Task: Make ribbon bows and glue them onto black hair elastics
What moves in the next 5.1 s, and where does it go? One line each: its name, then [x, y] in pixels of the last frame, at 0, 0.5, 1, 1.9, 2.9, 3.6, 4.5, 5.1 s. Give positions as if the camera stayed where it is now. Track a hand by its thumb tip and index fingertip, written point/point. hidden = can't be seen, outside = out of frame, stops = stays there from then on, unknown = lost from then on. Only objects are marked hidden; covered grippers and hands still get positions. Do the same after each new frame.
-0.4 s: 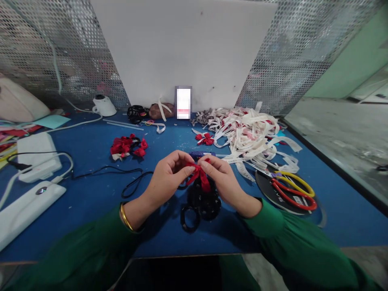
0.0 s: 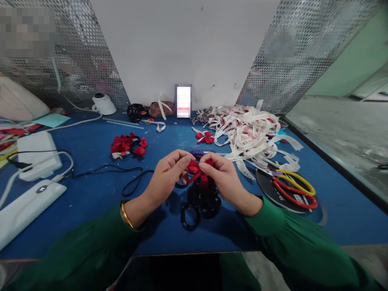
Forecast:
left hand: [194, 157]/[194, 162] [196, 160]/[190, 163] [192, 155]/[190, 163] [199, 165]/[191, 173] [198, 161]/[193, 172] [197, 164]/[191, 172] stops
right hand: [198, 164]/[202, 168] [210, 152]/[199, 161] [198, 162]/[200, 166] [192, 170]/[196, 169] [195, 167]/[198, 169] stops

